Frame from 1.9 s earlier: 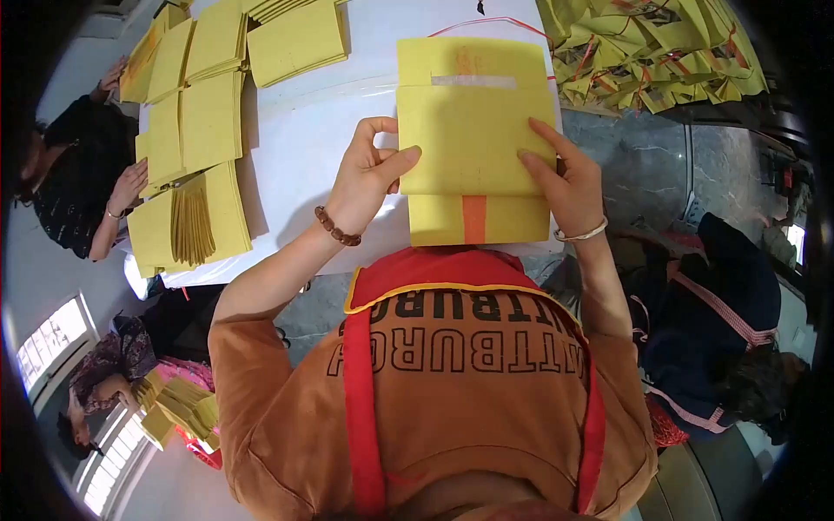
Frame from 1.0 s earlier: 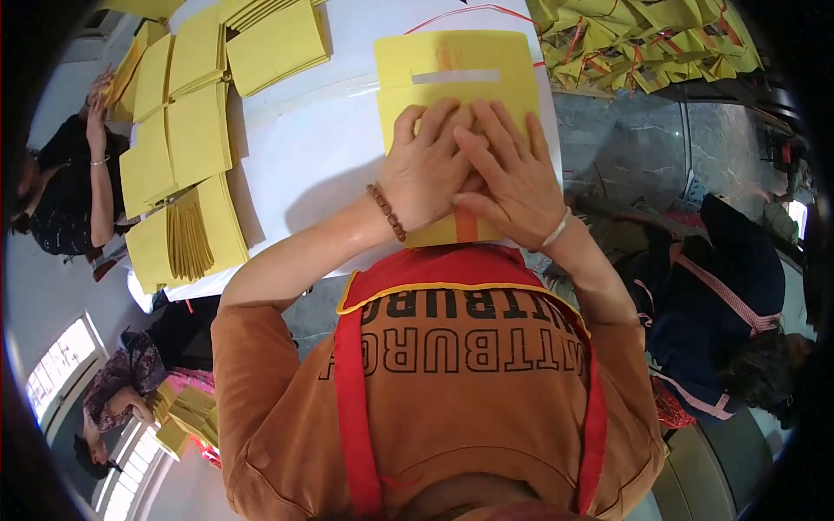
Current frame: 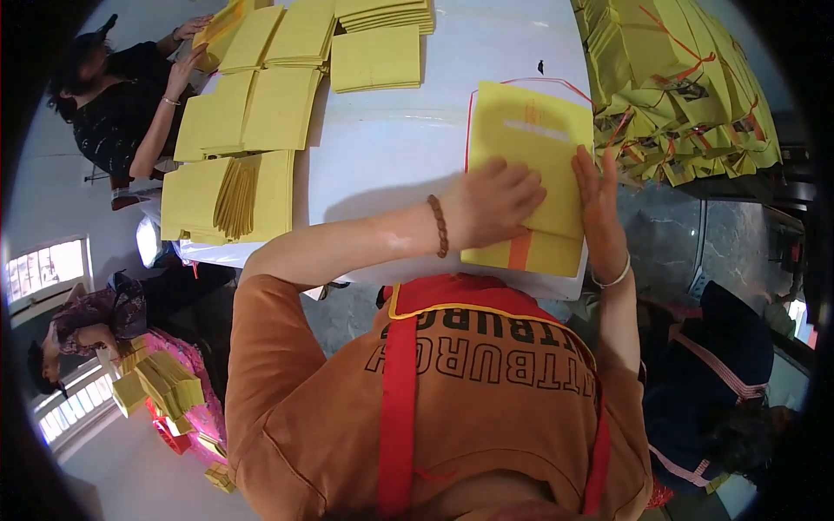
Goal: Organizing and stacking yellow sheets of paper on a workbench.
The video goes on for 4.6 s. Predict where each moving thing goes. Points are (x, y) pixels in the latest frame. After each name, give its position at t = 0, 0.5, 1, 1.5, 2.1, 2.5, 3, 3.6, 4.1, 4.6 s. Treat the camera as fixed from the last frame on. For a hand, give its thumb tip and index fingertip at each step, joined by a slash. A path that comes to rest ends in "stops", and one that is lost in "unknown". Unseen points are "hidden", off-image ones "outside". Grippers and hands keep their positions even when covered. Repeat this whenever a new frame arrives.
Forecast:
bunch of yellow foil-patched paper sheets: (526, 180) (460, 46) (382, 62) (381, 66) (380, 63) (374, 54) stops
bunch of yellow foil-patched paper sheets: hidden (529, 178) (529, 178) (529, 178) (529, 178) (529, 178) (522, 180) (530, 179) (529, 171) (524, 217)
left hand: (519, 238)/(546, 193) (418, 80)/(444, 43) (378, 80)/(393, 57) (398, 93)/(407, 72) (382, 91)/(405, 65) (446, 122)/(461, 97) (488, 263)/(508, 238) (497, 216)/(490, 216) (473, 220)/(502, 181) (463, 245)/(487, 228)
right hand: (598, 191)/(600, 148) (620, 199)/(627, 158) (555, 212)/(561, 174) (551, 217)/(556, 182) (554, 232)/(553, 202) (547, 224)/(550, 200) (545, 219)/(546, 201) (583, 218)/(552, 207) (556, 215)/(555, 204) (561, 267)/(560, 257)

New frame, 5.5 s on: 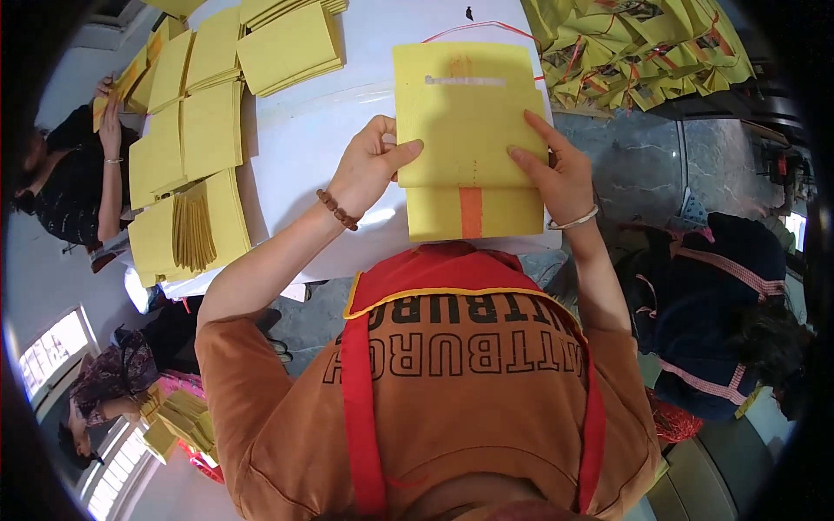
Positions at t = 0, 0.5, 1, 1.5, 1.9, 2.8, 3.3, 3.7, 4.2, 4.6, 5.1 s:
bunch of yellow foil-patched paper sheets: (470, 135) (473, 136) (473, 133) (471, 129) (474, 133) (468, 133) (477, 116) (276, 38) (298, 52) stops
left hand: (421, 141)/(415, 137) (423, 153)/(405, 118) (470, 163)/(479, 112) (495, 190)/(505, 132) (457, 157)/(478, 107) (464, 185)/(484, 130) (457, 134)/(482, 98) (274, 63)/(284, 33) (314, 73)/(315, 47) (317, 78)/(318, 53) (310, 84)/(313, 59)
right hand: (515, 153)/(526, 117) (515, 149)/(528, 114) (516, 147)/(527, 115) (495, 170)/(510, 111) (452, 190)/(460, 131) (499, 147)/(511, 95) (577, 107)/(582, 66) (522, 153)/(510, 110) (522, 152)/(509, 128) (503, 161)/(499, 124) (495, 166)/(492, 126)

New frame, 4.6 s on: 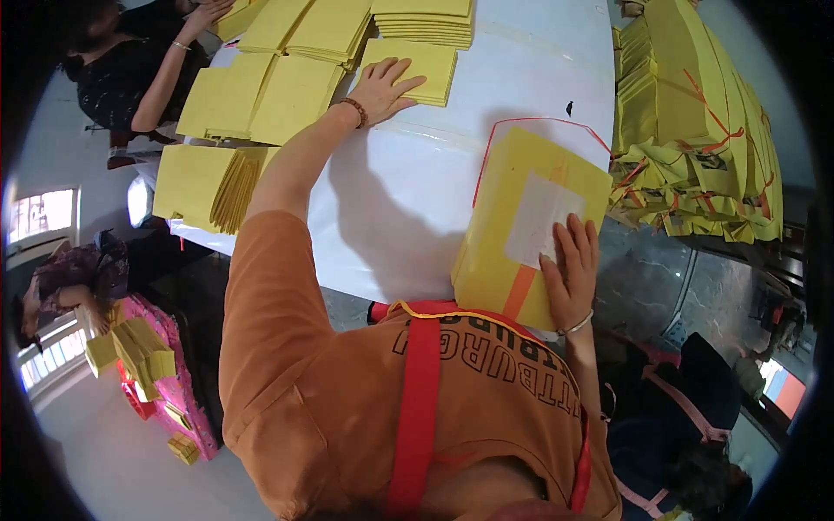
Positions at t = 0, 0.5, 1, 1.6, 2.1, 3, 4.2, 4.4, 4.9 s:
bunch of yellow foil-patched paper sheets: (540, 229) (540, 229) (540, 229) (540, 229) (537, 236) (540, 237) (537, 242) (533, 263) (537, 242)
left hand: (411, 99)/(422, 76) (401, 101)/(415, 79) (404, 103)/(414, 75) (434, 104)/(445, 83) (476, 298)/(498, 274) (490, 261)/(482, 258) (475, 243)/(510, 230) (468, 266)/(500, 254) (485, 255)/(484, 246)
right hand: (548, 260)/(559, 229) (541, 262)/(554, 229) (541, 259)/(555, 226) (541, 248)/(555, 218) (561, 267)/(557, 248) (604, 277)/(553, 256) (558, 275)/(567, 260) (559, 292)/(567, 282) (558, 286)/(562, 270)

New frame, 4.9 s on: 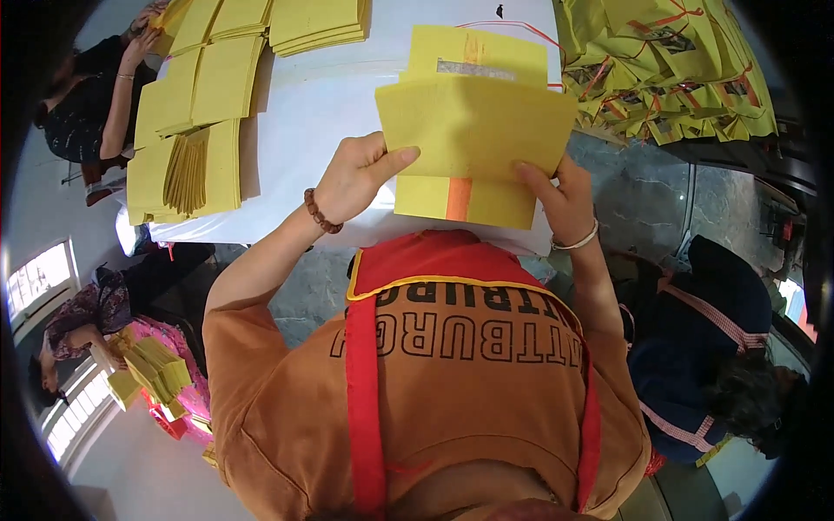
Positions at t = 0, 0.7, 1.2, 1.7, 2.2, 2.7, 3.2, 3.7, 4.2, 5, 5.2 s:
bunch of yellow foil-patched paper sheets: (474, 128) (472, 125) (476, 125) (473, 127) (473, 124) (473, 126) (471, 116) outside (325, 16) stops
left hand: (416, 153)/(421, 150) (422, 132)/(410, 116) (412, 124)/(395, 98) (485, 166)/(493, 123) (466, 152)/(478, 108) (473, 186)/(481, 119) (466, 150)/(484, 113) (308, 13)/outside (319, 44)/(332, 14) (325, 46)/(338, 6) (381, 75)/(401, 42)
right hand: (517, 174)/(518, 157) (518, 151)/(529, 117) (518, 146)/(529, 115) (511, 156)/(524, 121) (462, 171)/(473, 117) (465, 172)/(478, 121) (582, 119)/(594, 73) (487, 153)/(493, 111) (487, 154)/(489, 117) (501, 182)/(502, 159) (499, 175)/(502, 155)

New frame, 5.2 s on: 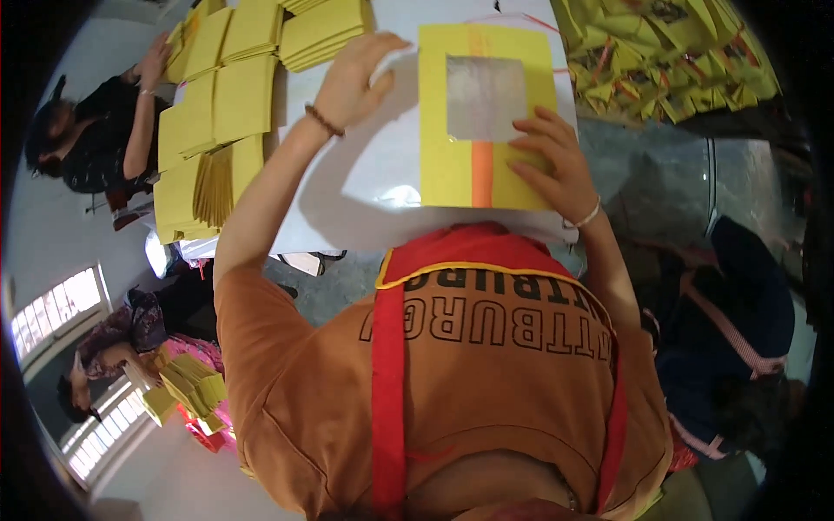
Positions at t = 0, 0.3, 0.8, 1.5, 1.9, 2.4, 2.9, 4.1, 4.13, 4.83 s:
bunch of yellow foil-patched paper sheets: (485, 112) (482, 115) (487, 120) (486, 118) (486, 112) (489, 122) (493, 141) (488, 120) stops
left hand: (390, 81)/(404, 48) (462, 212)/(479, 165) (460, 177)/(454, 172) (452, 166)/(451, 170) (447, 161)/(447, 159) (426, 153)/(447, 131) (429, 160)/(429, 151) (441, 123)/(435, 97) (460, 134)/(461, 103) (495, 167)/(510, 129)

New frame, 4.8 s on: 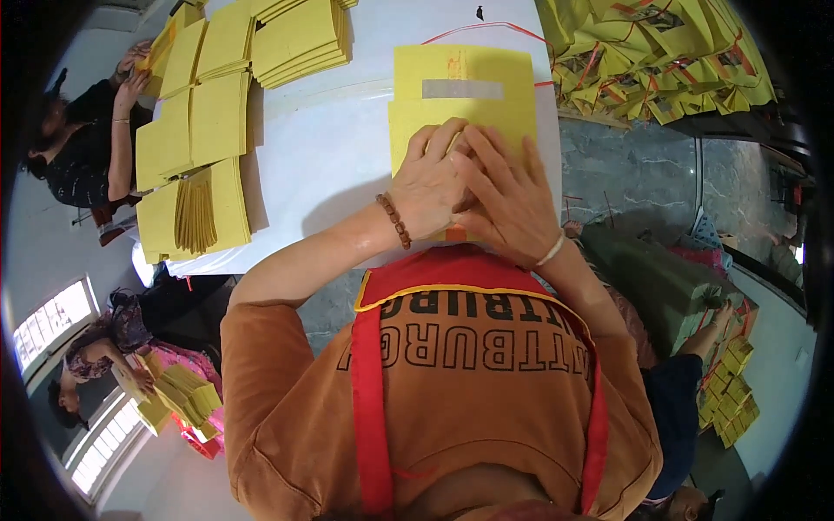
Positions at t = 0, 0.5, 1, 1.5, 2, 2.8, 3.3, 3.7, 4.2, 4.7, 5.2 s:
bunch of yellow foil-patched paper sheets: (464, 147) (460, 153) (450, 159) (293, 8) (299, 31) (294, 41) (296, 53) stops
left hand: (473, 190)/(489, 152) (460, 186)/(460, 130) (461, 196)/(480, 153) (281, 45)/(287, 11) (294, 51)/(300, 28) (311, 55)/(307, 37) (433, 205)/(444, 165) (435, 221)/(436, 207) (432, 210)/(427, 205) (429, 202)/(424, 204) (426, 202)/(425, 205)
right hand: (465, 207)/(470, 152) (466, 190)/(472, 137) (505, 164)/(512, 101) (527, 150)/(535, 110) unknown

